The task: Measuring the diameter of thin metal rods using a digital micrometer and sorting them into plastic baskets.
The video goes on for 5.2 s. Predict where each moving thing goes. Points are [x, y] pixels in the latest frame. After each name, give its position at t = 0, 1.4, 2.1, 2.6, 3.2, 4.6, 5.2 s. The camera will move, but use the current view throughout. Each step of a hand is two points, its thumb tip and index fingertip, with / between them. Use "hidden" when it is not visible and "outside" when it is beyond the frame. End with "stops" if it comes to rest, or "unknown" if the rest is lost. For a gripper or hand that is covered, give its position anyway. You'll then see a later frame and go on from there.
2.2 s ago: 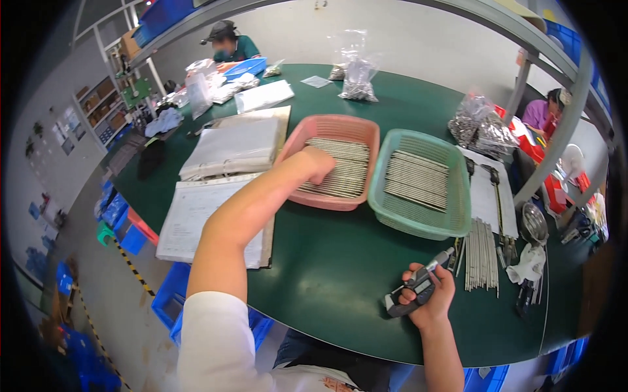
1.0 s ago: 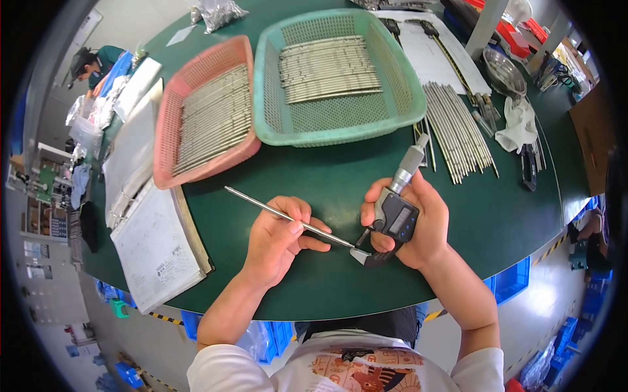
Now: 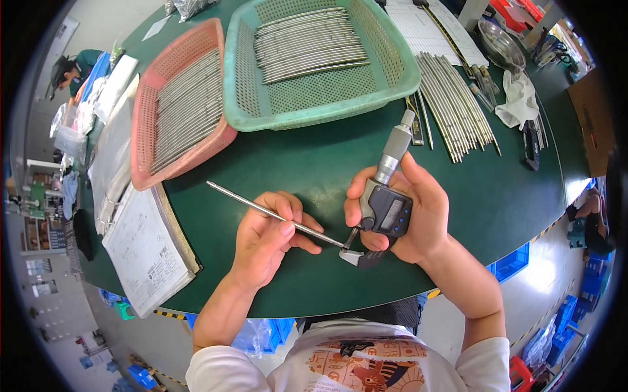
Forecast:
thin metal rod: hidden [279, 215] [278, 222] [260, 224] [224, 213] [274, 219] [274, 219]

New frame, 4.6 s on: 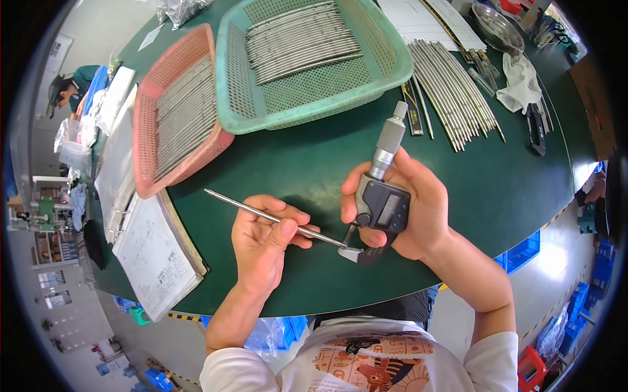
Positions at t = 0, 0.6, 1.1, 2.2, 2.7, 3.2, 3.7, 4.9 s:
digital micrometer: [382, 203] [379, 203] [379, 201] [376, 200] [379, 201] [376, 203] [370, 192] [378, 185]
thin metal rod: [275, 220] [274, 219] hidden [275, 219] [274, 226] [274, 224] [288, 63] [307, 72]
right hand: [403, 144]/[351, 189] [400, 142]/[351, 189] [399, 143]/[348, 187] [395, 139]/[346, 185] [395, 141]/[348, 188] [392, 139]/[346, 189] [383, 144]/[341, 179] [389, 147]/[353, 168]

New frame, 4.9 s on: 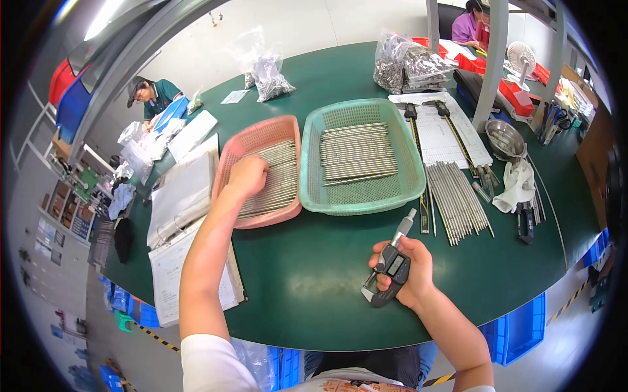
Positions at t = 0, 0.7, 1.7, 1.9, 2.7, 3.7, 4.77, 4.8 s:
thin metal rod: hidden [261, 168] [311, 244] [322, 261] [322, 264] stops
right hand: [404, 238]/[378, 250] [412, 233]/[377, 250] [418, 232]/[382, 253] [419, 231]/[383, 253] [414, 231]/[376, 256] stops

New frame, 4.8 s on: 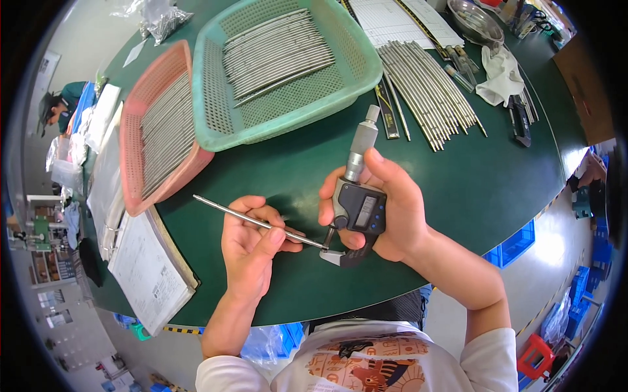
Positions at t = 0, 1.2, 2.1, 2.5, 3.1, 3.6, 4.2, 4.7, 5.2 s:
left hand: [279, 230]/[263, 199] [278, 228]/[264, 196] [279, 228]/[266, 196] [277, 231]/[278, 214] [277, 229]/[277, 217] [278, 229]/[278, 215] [276, 232]/[278, 212] [278, 232]/[280, 209] [278, 233]/[276, 206]

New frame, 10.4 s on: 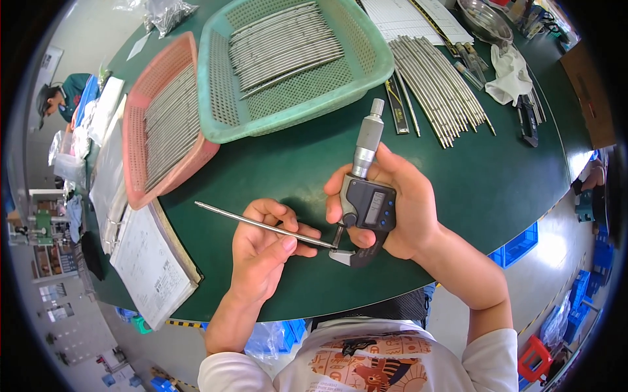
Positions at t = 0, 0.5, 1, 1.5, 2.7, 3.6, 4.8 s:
thin metal rod: [264, 226] [267, 227] [265, 227] [265, 229] [265, 229] [237, 237] [264, 219]
left hand: [292, 239]/[283, 209] [291, 239]/[287, 208] [293, 234]/[288, 208] [295, 238]/[289, 206] [300, 239]/[288, 216] [257, 241]/[280, 241] [288, 232]/[263, 198]
right hand: [381, 142]/[335, 189] [383, 139]/[335, 193] [382, 138]/[334, 190] [383, 140]/[335, 194] [382, 142]/[333, 192] [389, 133]/[338, 176] [395, 141]/[341, 190]

